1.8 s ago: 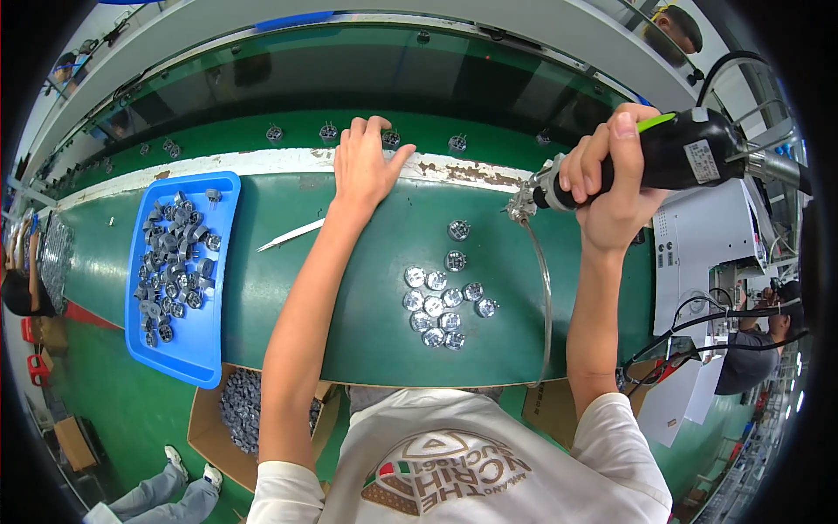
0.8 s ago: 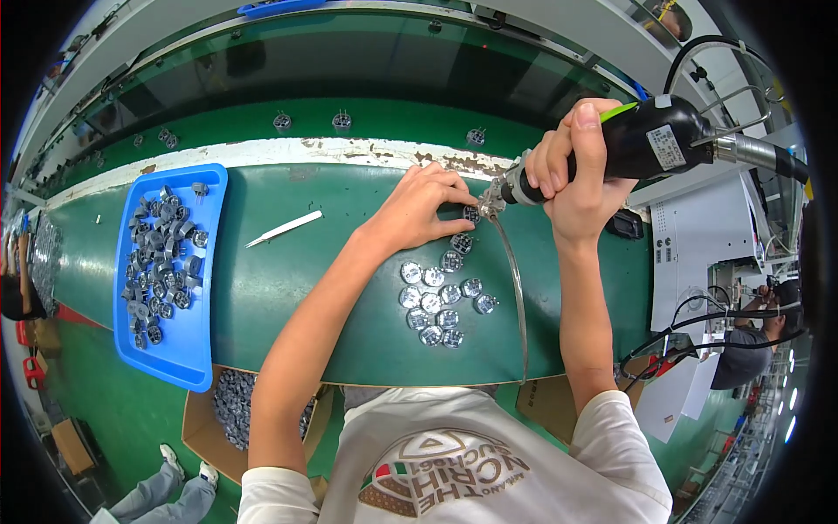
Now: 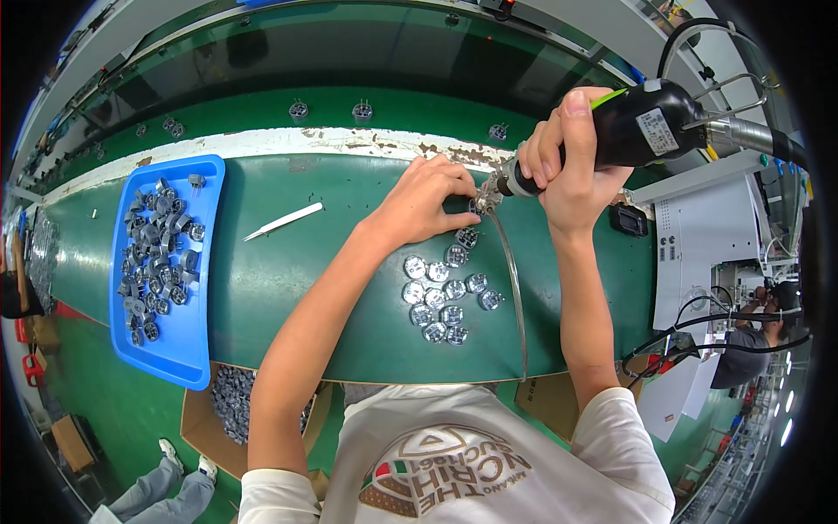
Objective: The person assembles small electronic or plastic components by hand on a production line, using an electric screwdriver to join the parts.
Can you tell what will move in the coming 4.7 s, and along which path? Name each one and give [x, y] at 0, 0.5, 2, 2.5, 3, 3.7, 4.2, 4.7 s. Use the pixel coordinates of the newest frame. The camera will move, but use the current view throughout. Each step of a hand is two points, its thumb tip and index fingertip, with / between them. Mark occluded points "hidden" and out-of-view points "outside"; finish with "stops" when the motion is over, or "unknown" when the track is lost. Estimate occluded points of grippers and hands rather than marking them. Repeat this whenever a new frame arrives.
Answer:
black electric screwdriver: [609, 134] [652, 163] [614, 134] [612, 129] [689, 159] [653, 143] [615, 131] [607, 122]
small round metal and plastic component: [475, 206] [472, 203] [466, 202] [467, 203] [454, 233] stops
small round metal and plastic component: [361, 111] [361, 111] [361, 111] [361, 111] [361, 111] [484, 198] [477, 200] [476, 201]
left hand: [471, 221]/[469, 201] [474, 220]/[465, 199] [475, 219]/[456, 198] [473, 221]/[455, 199] [447, 127]/[426, 110] [465, 215]/[475, 190] stops
right hand: [576, 89]/[562, 103] [653, 111]/[624, 113] [576, 89]/[564, 98] [580, 86]/[569, 107] [664, 106]/[649, 111] [624, 95]/[602, 105] [573, 85]/[569, 99] unknown

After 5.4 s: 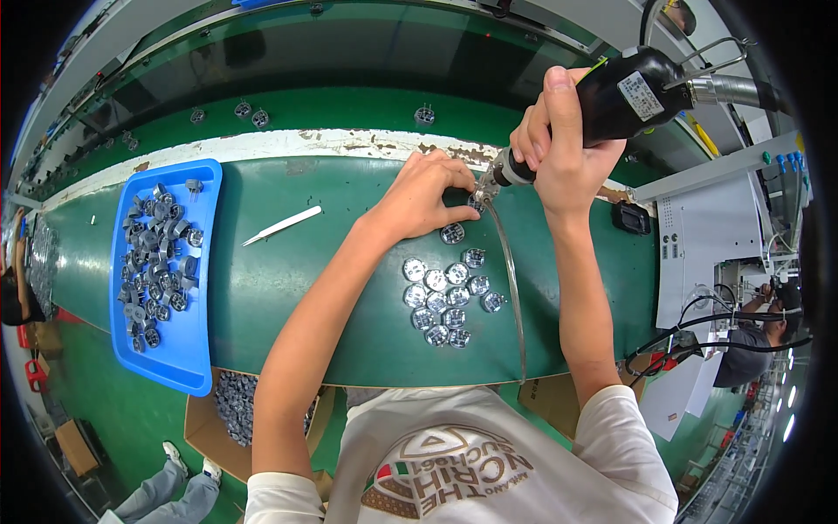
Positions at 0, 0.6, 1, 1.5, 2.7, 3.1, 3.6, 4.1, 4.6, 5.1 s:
black electric screwdriver: [597, 109] [628, 124] [614, 120] [601, 111] [692, 146] [650, 131] [614, 118] [595, 107] [654, 138] [625, 116]
small round metal and plastic component: [477, 202] [466, 197] [464, 197] [466, 197] [465, 230] stops
small round metal and plastic component: [424, 115] [424, 115] [424, 115] [424, 115] [492, 138] [474, 193] [467, 199] stops
left hand: [471, 218]/[469, 192] [476, 215]/[456, 189] [476, 215]/[454, 189] [475, 215]/[453, 191] [477, 154]/[478, 137] [461, 214]/[470, 190] [461, 218]/[465, 194] [462, 218]/[465, 193] [468, 217]/[465, 191] [469, 214]/[458, 191]
right hand: [554, 69]/[545, 87] [595, 76]/[580, 81] [572, 75]/[570, 91] [560, 72]/[551, 89] [669, 87]/[653, 98] [611, 74]/[600, 91] [575, 69]/[563, 89] [557, 65]/[543, 80] [646, 81]/[607, 84] [586, 71]/[568, 80]

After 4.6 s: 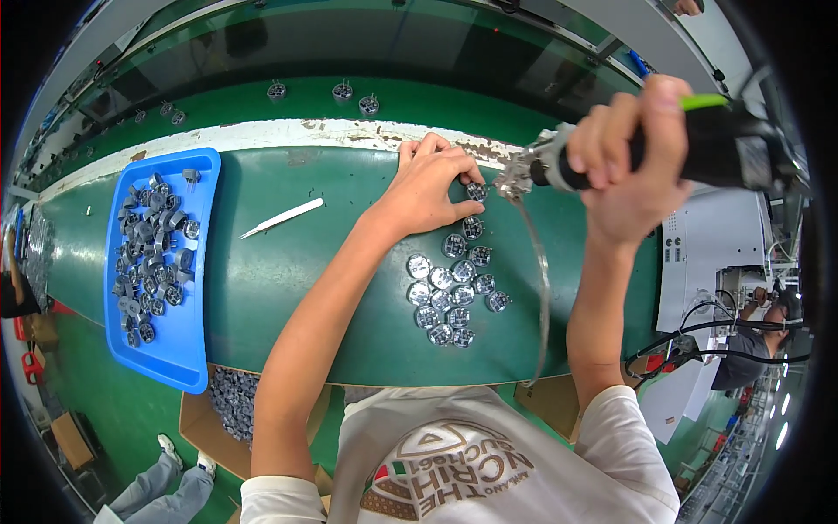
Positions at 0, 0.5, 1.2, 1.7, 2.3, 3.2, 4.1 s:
black electric screwdriver: [674, 145] [646, 120] [622, 107] [667, 128] [705, 150] [632, 115] [610, 97]
small round metal and plastic component: [475, 190] [473, 191] [472, 191] [469, 194] [472, 215] stops
small round metal and plastic component: [368, 105] [368, 105] [368, 105] [368, 105] [437, 104] [495, 187] [491, 186]
left hand: [474, 214]/[472, 187] [475, 210]/[465, 186] [477, 210]/[463, 186] [472, 217]/[463, 188] [429, 118]/[423, 91] [477, 205]/[489, 160] [480, 205]/[481, 166]
right hand: [669, 87]/[631, 87] [609, 71]/[590, 79] [580, 64]/[563, 76] [638, 73]/[614, 79] [676, 88]/[666, 96] [597, 66]/[577, 68] [570, 57]/[553, 78]

